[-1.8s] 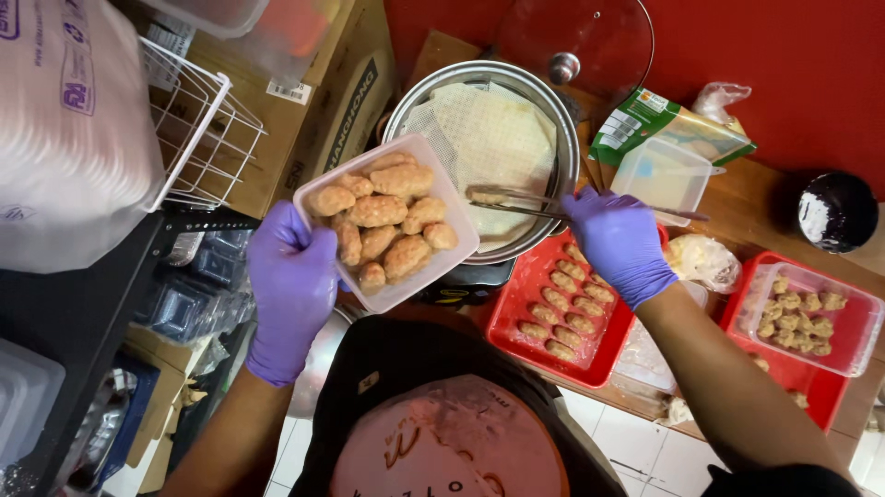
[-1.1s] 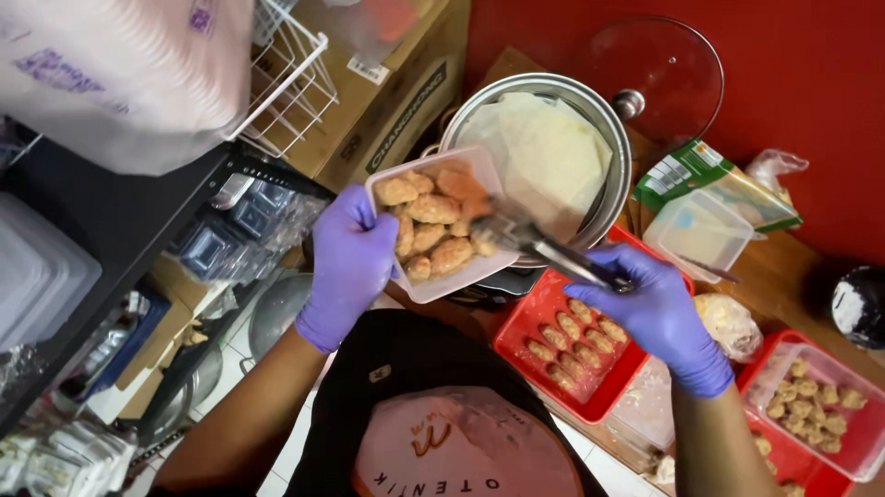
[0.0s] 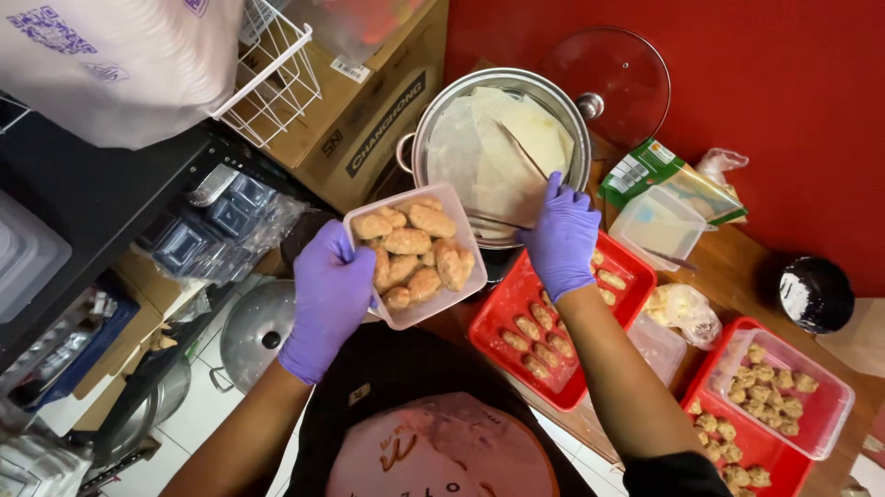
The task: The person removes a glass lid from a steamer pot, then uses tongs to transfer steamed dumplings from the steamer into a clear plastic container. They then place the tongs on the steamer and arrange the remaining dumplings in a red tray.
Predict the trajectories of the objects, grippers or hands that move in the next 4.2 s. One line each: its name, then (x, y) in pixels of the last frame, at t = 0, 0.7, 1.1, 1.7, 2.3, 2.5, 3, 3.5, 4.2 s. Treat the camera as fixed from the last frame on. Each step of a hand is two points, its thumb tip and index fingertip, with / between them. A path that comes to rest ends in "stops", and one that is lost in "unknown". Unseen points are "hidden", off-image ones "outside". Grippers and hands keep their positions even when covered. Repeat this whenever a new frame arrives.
clear plastic container of steamed dumplings: (413, 255) (455, 250) (497, 264) (774, 329) (800, 282) (776, 270) (768, 254) stops
left hand: (355, 252)/(352, 264) (406, 233)/(395, 245) (456, 225)/(444, 228) (744, 276)/(721, 270) (783, 246)/(769, 245) (762, 241)/(751, 239) (747, 226)/(736, 225) (753, 254)/(743, 250) (485, 151)/(493, 147)
right hand: (518, 237)/(558, 175) (512, 245)/(515, 248) (562, 290)/(567, 292) (837, 370)/(831, 380) (847, 303)/(842, 312) (812, 288)/(809, 297) (807, 271)/(801, 281) (824, 278)/(811, 285) (591, 236)/(582, 231)

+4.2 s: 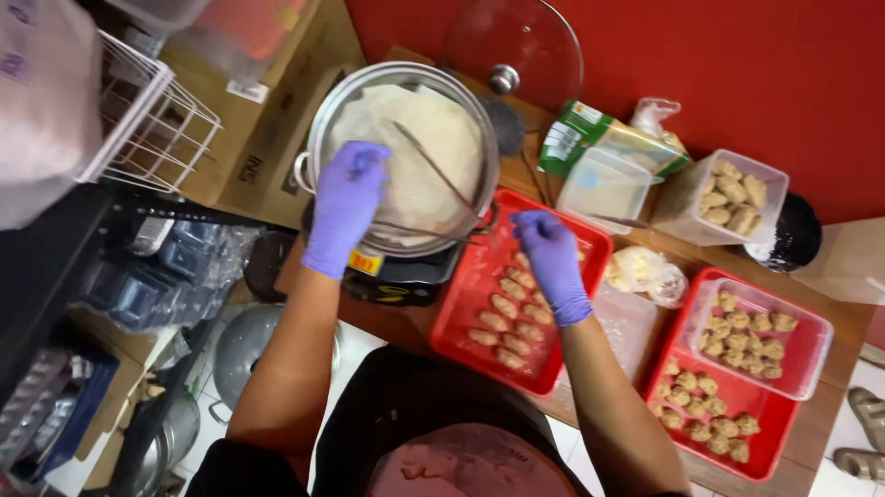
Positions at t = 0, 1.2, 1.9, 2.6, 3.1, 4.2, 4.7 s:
steel steamer basket with liner: (402, 159) (406, 161) (396, 104) (386, 144) (407, 154) stops
left hand: (380, 161)/(388, 154) (307, 149)/(311, 162) (258, 63)/(250, 90) (285, 117)/(259, 145) (304, 116)/(306, 136) (310, 142)/(312, 159) (292, 144)/(285, 132)
right hand: (521, 222)/(513, 219) (505, 169)/(514, 178) (526, 114)/(532, 128) (500, 166)/(504, 180) (513, 178)/(517, 188) (500, 178)/(506, 185) (433, 198)/(450, 172)

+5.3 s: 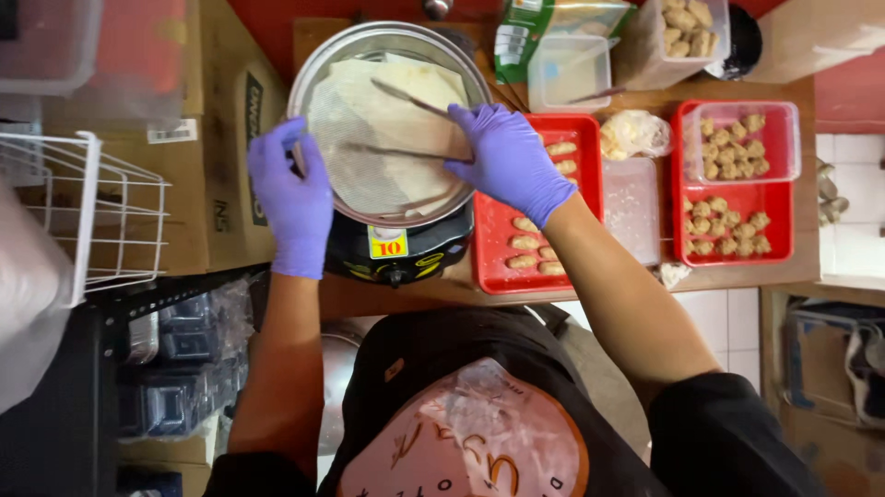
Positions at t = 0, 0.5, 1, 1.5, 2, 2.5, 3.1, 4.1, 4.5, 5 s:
metal tongs: (422, 131) (491, 122) (621, 76) (611, 83) (620, 111) (674, 162) (663, 163) (684, 161) stops
left hand: (307, 136)/(302, 123) (389, 131)/(390, 114) (486, 135)/(486, 120) (477, 185)/(481, 170) (562, 141)/(574, 125) (606, 151)/(614, 137) (582, 184)/(583, 174) (516, 247)/(508, 242) (523, 242)/(516, 237) (533, 246)/(526, 239)
right hand: (449, 166)/(450, 111) (508, 171)/(522, 118) (642, 91)/(636, 77) (630, 89)/(632, 88) (627, 130)/(623, 123) (655, 197)/(681, 175) (632, 195)/(685, 172) (552, 151)/(546, 149) stops

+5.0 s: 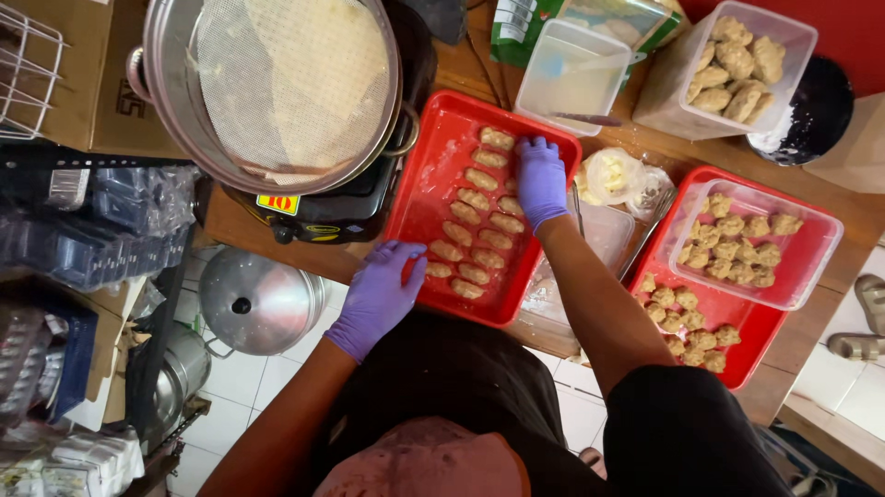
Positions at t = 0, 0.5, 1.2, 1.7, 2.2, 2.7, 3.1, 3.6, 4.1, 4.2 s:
metal tongs: (625, 242) (613, 226) (628, 246) (490, 278) (423, 313) (409, 336) (458, 340) (476, 310) (503, 299) (502, 298)
left hand: (425, 262)/(424, 251) (431, 260)/(431, 252) (473, 233)/(471, 228) (501, 200)/(476, 180) (441, 219)/(439, 200) (443, 249)/(454, 238) (431, 253)/(437, 248) (429, 260)/(444, 247) (440, 227)/(441, 219) (440, 227)/(442, 214)
right hand: (532, 157)/(523, 151) (570, 213)/(588, 197) (598, 263)/(600, 266) (488, 291)/(488, 297) (435, 320)/(434, 319) (425, 337)/(427, 321) (464, 345)/(464, 349) (486, 320)/(499, 323) (511, 304)/(515, 311) (504, 300)/(512, 304)

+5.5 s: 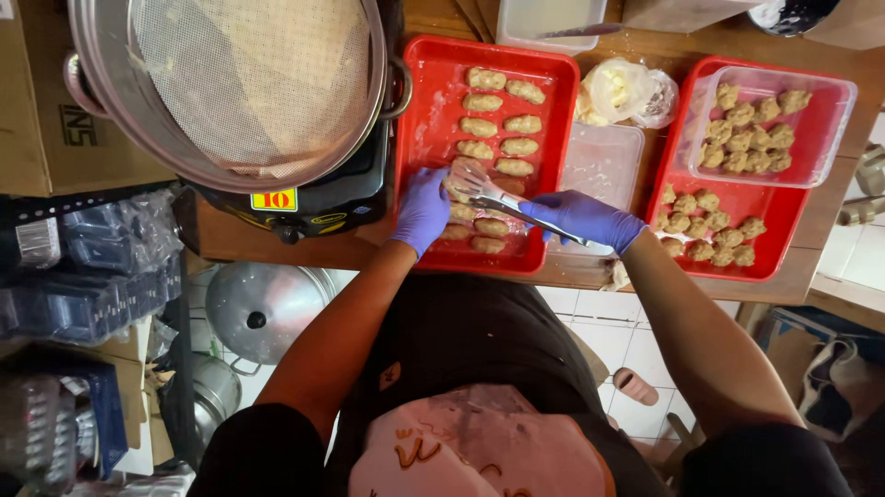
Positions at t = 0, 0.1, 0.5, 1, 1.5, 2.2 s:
metal tongs: (512, 204) (510, 202) (493, 194) (518, 194) (278, 89) (143, 64)
raw oblong dumpling: (458, 189) (456, 187) (446, 182) (452, 164) (141, 81) (100, 64)
left hand: (444, 192)/(448, 172) (440, 190)/(443, 171) (431, 182)/(434, 163) (424, 175)/(443, 129) (118, 112)/(78, 73) (178, 113)/(174, 55)
right hand: (522, 202)/(525, 215) (514, 199)/(518, 211) (502, 195)/(502, 204) (546, 210)/(528, 196) (311, 91)/(327, 146) (115, 63)/(208, 106)

